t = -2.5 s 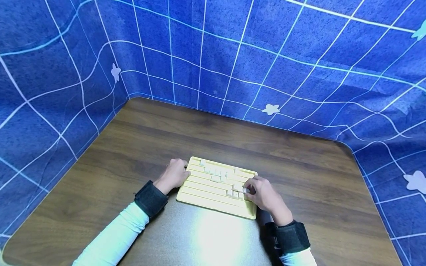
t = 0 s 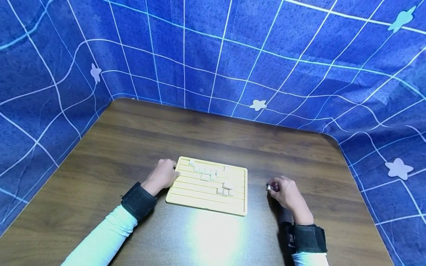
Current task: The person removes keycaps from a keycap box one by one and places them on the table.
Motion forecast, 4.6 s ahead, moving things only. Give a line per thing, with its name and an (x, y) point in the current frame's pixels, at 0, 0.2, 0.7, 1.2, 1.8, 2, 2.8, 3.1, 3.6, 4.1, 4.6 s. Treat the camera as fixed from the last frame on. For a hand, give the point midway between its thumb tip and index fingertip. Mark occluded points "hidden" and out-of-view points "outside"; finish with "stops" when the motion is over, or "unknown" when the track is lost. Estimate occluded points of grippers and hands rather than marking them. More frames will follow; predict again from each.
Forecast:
right hand: (265, 188) (266, 188) (267, 186) (256, 180) (234, 179) (229, 181) (223, 185) stops

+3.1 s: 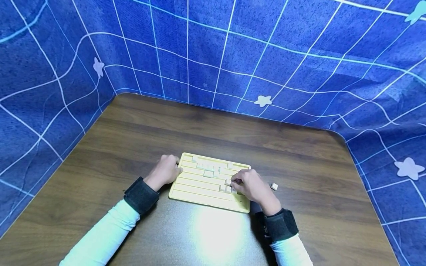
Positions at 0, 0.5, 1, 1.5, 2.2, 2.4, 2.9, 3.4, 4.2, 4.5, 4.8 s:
small white keycap: (234, 183) (234, 183) (234, 183) (234, 183) (236, 182) (243, 180) (261, 178) (278, 179) (281, 183) stops
right hand: (226, 183) (227, 183) (227, 183) (227, 183) (230, 181) (236, 178) (255, 176) (274, 177) (277, 182) stops

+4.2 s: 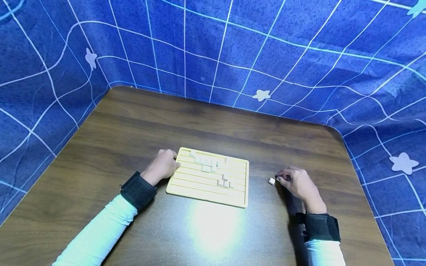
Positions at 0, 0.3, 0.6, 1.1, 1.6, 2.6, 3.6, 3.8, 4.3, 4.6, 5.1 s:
small white keycap: (232, 185) (232, 185) (232, 185) (232, 185) (232, 185) (232, 184) (232, 184) (236, 182) (250, 176) (256, 175) (264, 172)
right hand: (274, 178) (275, 178) (274, 176) (259, 172) (237, 180) (226, 185) (227, 184) (230, 183) (245, 177) (252, 175) (259, 173)

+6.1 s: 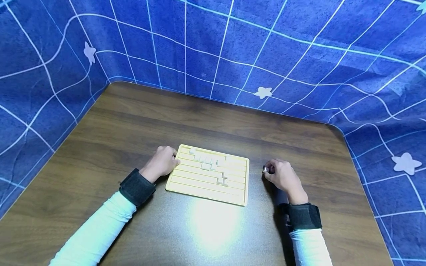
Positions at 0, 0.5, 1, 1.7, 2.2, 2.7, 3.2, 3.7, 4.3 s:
small white keycap: (226, 181) (226, 181) (226, 181) (226, 182) (226, 182) (226, 182) (226, 182) (236, 183) (257, 176)
right hand: (262, 171) (260, 168) (245, 170) (220, 182) (220, 184) (220, 183) (221, 183) (232, 180) (253, 177)

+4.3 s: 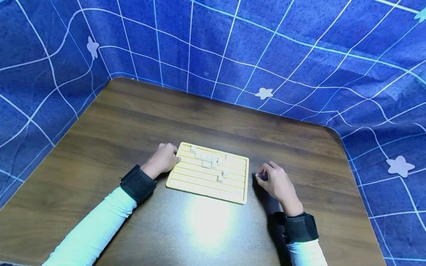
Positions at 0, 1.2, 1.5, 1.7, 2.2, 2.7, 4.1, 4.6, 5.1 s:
small white keycap: (225, 174) (225, 174) (225, 174) (225, 174) (225, 174) (225, 174) (230, 175) (240, 173) (264, 168)
right hand: (253, 176) (259, 176) (258, 176) (257, 176) (248, 173) (224, 174) (226, 176) (233, 173) (261, 167)

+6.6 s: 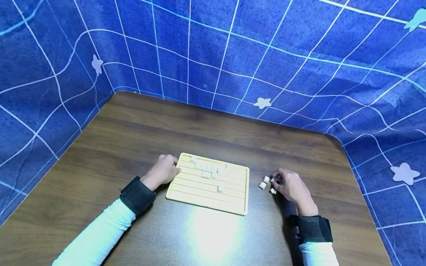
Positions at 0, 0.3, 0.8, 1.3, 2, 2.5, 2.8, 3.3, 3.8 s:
right hand: (270, 181) (270, 180) (270, 177) (258, 175) (226, 180) (215, 186) (212, 189) (215, 190) (217, 190)

